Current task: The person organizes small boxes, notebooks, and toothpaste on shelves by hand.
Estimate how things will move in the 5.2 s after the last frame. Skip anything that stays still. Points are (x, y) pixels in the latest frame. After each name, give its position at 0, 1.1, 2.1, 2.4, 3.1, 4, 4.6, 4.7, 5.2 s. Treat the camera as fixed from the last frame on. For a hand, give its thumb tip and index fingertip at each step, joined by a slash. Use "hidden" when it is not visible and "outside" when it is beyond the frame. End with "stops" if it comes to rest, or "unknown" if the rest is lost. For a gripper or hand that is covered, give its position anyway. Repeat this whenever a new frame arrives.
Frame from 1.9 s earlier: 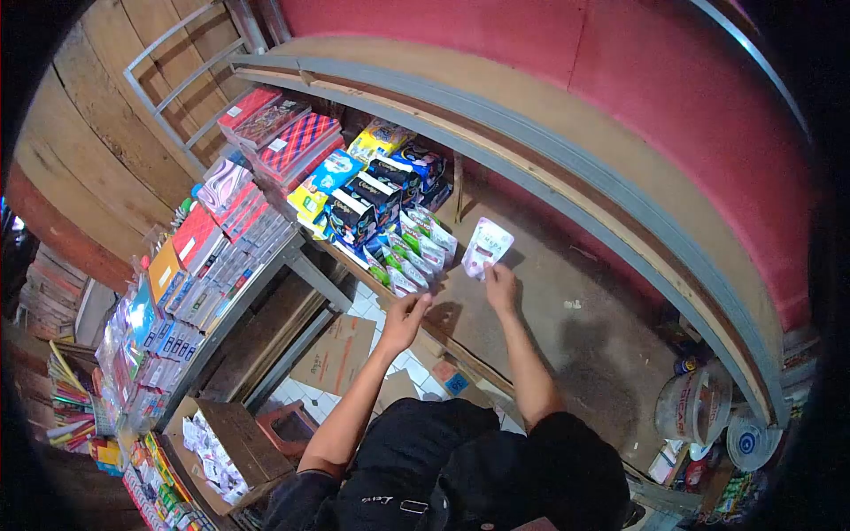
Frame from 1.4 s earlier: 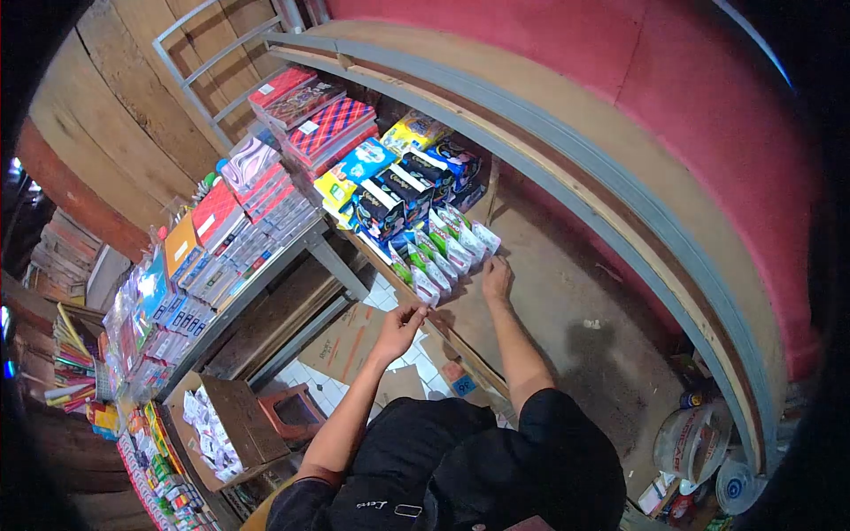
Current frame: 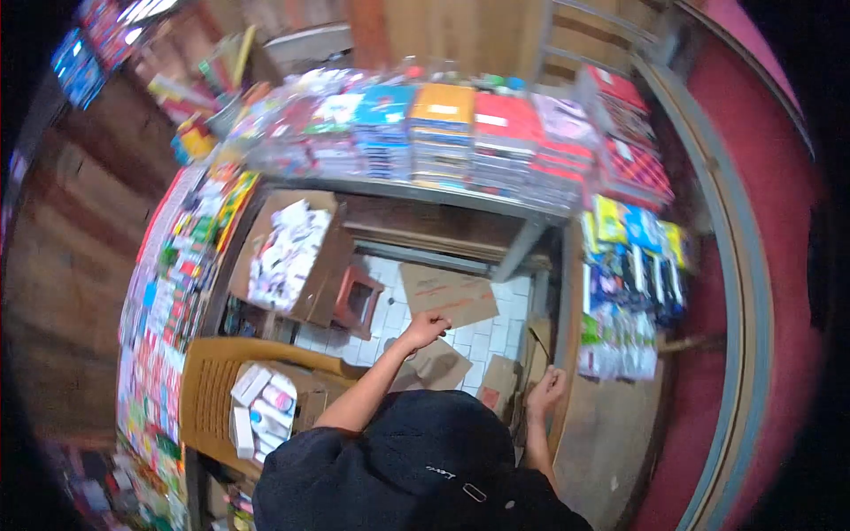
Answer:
white and purple refill pouch: hidden (267, 260) (308, 227) (313, 213) (376, 221) (542, 329) (602, 406) (596, 401) (600, 394)
white and purple refill pouch: hidden hidden hidden hidden (299, 260) (492, 328) (511, 374) (510, 375) (471, 376)
left hand: (450, 321)/(449, 324) (261, 276)/(257, 277) (295, 241)/(298, 245) (300, 233)/(303, 236) (300, 270)/(287, 266) (495, 315)/(502, 313) (515, 363)/(523, 362) (513, 363)/(521, 362) (468, 362)/(478, 361)
right hand: (550, 369)/(548, 376) (339, 258)/(344, 257) (312, 207)/(312, 219) (325, 200)/(324, 208) (391, 215)/(389, 216) (543, 336)/(535, 330) (603, 416)/(594, 414) (598, 412)/(594, 411) (601, 404)/(602, 397)

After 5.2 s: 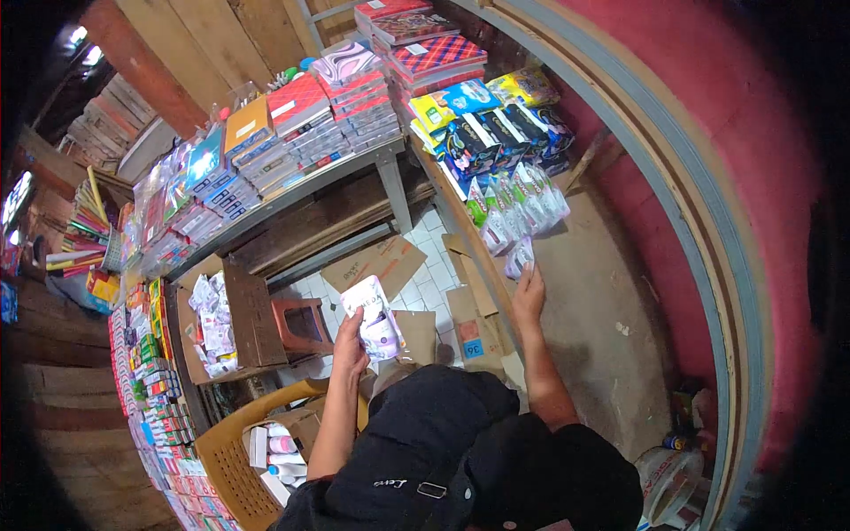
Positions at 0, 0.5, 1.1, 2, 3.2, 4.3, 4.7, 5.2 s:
white and purple refill pouch: (519, 259) (509, 261) (510, 260) (492, 300) (516, 257) (509, 265) stops
white and purple refill pouch: (372, 319) (379, 322) (385, 317) (390, 364) (530, 259) stops
left hand: (357, 309)/(371, 303) (366, 312)/(380, 306) (373, 307)/(389, 303) (392, 397)/(394, 380) (530, 269)/(509, 279) (466, 296)/(459, 309) (306, 344)/(313, 349) (221, 325)/(224, 332)
right hand: (528, 267)/(527, 260) (510, 277)/(513, 274) (504, 281)/(513, 275) (418, 346)/(407, 341) (532, 274)/(532, 284) (533, 296)/(539, 291) (396, 312)/(407, 314) (275, 313)/(278, 308)

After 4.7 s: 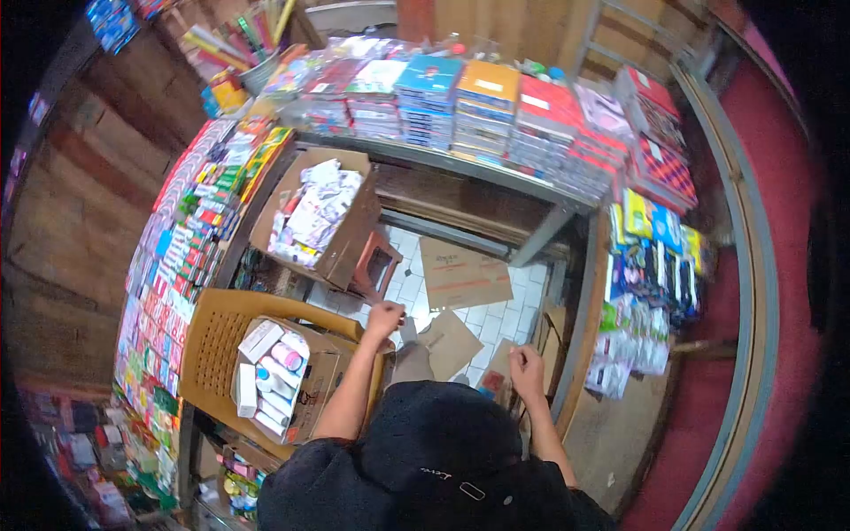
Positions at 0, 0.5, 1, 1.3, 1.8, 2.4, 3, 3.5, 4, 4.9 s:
white and purple refill pouch: hidden (304, 219) (305, 202) (350, 193) (422, 205) (458, 227) (554, 398) (618, 418) (622, 385) (624, 382)
white and purple refill pouch: hidden hidden hidden (314, 184) (322, 177) (331, 180) (502, 359) (523, 401) (489, 387) (552, 410)
left hand: (402, 306)/(403, 314) (325, 220)/(322, 227) (314, 206)/(314, 208) (322, 213)/(328, 214) (337, 183)/(314, 172) (327, 201)/(333, 192) (491, 361)/(505, 359) (508, 400)/(516, 396) (476, 391)/(484, 383) (541, 420)/(545, 407)
right hand: (514, 351)/(518, 358) (412, 266)/(416, 263) (390, 238)/(398, 242) (353, 195)/(348, 201) (423, 199)/(422, 204) (462, 223)/(456, 225) (551, 405)/(557, 393) (613, 427)/(612, 430) (618, 395)/(621, 392) (604, 420)/(599, 414)

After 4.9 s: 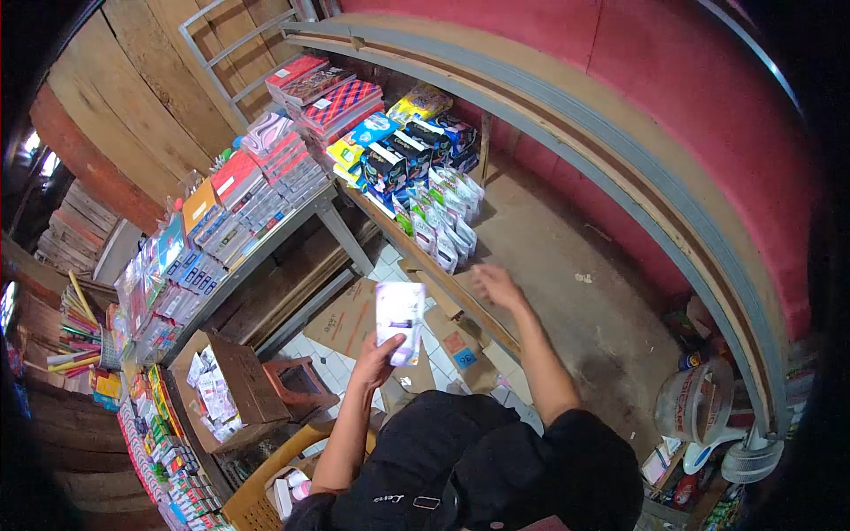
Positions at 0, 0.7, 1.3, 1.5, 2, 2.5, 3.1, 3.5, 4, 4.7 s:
white and purple refill pouch: (400, 323) (514, 260) (478, 224) stops
white and purple refill pouch: hidden hidden hidden hidden hidden hidden (205, 390) (205, 383) (193, 373) (220, 356)
left hand: (401, 337)/(403, 326) (446, 330)/(448, 327) (402, 351)/(402, 348) (391, 357)/(393, 355) (392, 356)/(394, 354) (340, 360)/(343, 359) (219, 388)/(216, 392) (220, 373)/(222, 380) (193, 390)/(196, 392) (208, 424)/(213, 431)
right hand: (475, 273)/(473, 274) (525, 262)/(515, 265) (482, 232)/(487, 240) (479, 232)/(485, 237) (488, 253)/(490, 241) (411, 348)/(424, 341) (288, 343)/(291, 331) (267, 341)/(271, 329) (210, 359)/(217, 359) (216, 352)/(222, 355)

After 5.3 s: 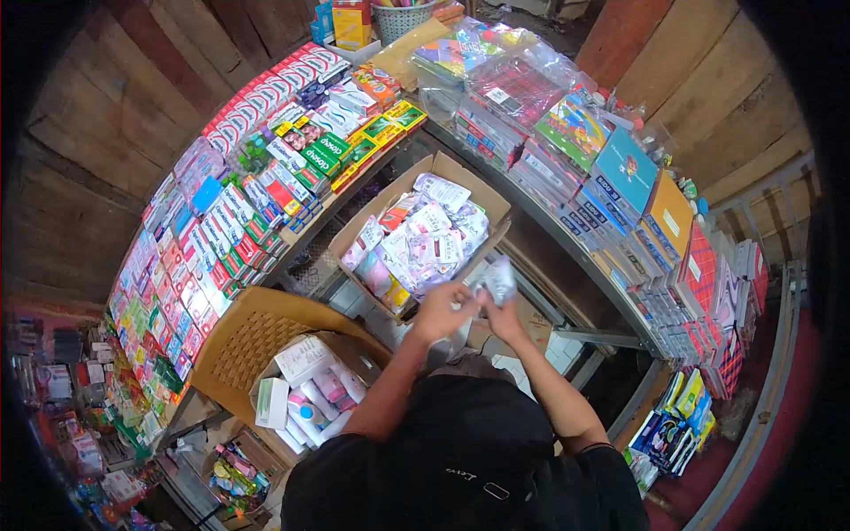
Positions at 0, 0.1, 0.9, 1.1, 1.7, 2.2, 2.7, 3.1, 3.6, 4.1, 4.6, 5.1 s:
white and purple refill pouch: (494, 281) (519, 301) (555, 369) (553, 375) (577, 428) (563, 524) outside (607, 510) stops
white and purple refill pouch: (442, 191) (442, 191) (446, 190) (449, 187) (503, 251) (539, 498) (546, 513) (536, 503) (540, 508) outside outside (613, 524)
left hand: (467, 295)/(461, 297) (427, 268)/(421, 272) (450, 194)/(419, 176) (465, 204)/(439, 179) (492, 232)/(488, 217) (548, 493)/(551, 490) (555, 508)/(555, 506) (542, 496)/(541, 494) (548, 501)/(547, 497) outside/(574, 530) outside (517, 484)/(514, 479)
right hand: (481, 298)/(480, 288) (512, 305)/(514, 302) (553, 365)/(550, 367) (551, 373)/(546, 373) (562, 435)/(568, 423) (548, 528)/(552, 519) outside (597, 516)/(602, 514) (597, 515)/(609, 513) outside outside (607, 528)/(601, 527)

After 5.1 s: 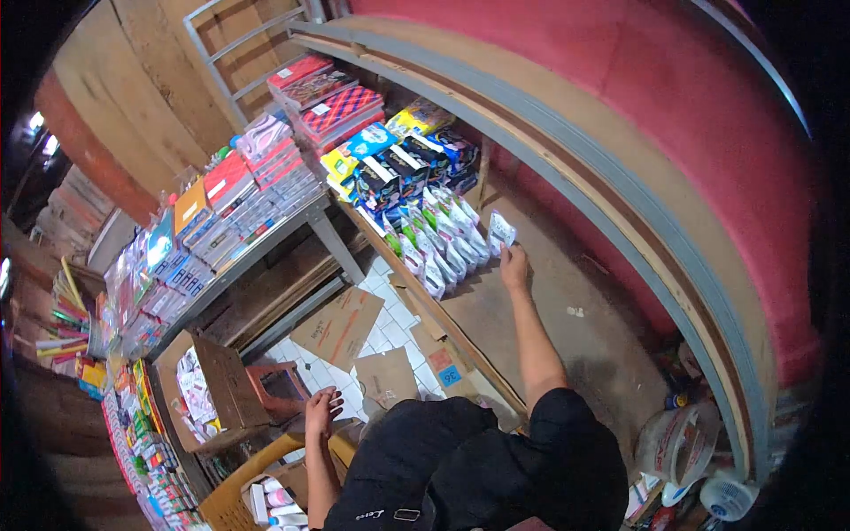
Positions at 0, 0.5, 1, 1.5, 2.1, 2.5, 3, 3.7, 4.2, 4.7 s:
red and white refill pouch: hidden hidden hidden hidden (182, 401) (174, 392) (211, 372) (210, 378) (230, 351) (404, 321)
white and green refill pouch: hidden hidden hidden hidden hidden hidden (169, 415) (161, 401) (213, 385) (293, 363)
left hand: (329, 390)/(335, 389) (330, 391)/(336, 389) (324, 392)/(330, 392) (239, 405)/(240, 403) (180, 407)/(178, 409) (171, 402)/(172, 404) (168, 407)/(166, 412) (155, 409)/(157, 404) (202, 372)/(211, 377) (281, 342)/(302, 350)
right hand: (503, 245)/(507, 251) (490, 256)/(494, 251) (494, 281)/(497, 259) (367, 345)/(380, 332) (241, 384)/(242, 371) (218, 387)/(227, 382) (190, 370)/(194, 374) (191, 380)/(194, 378) (210, 349)/(214, 347) (394, 330)/(398, 318)

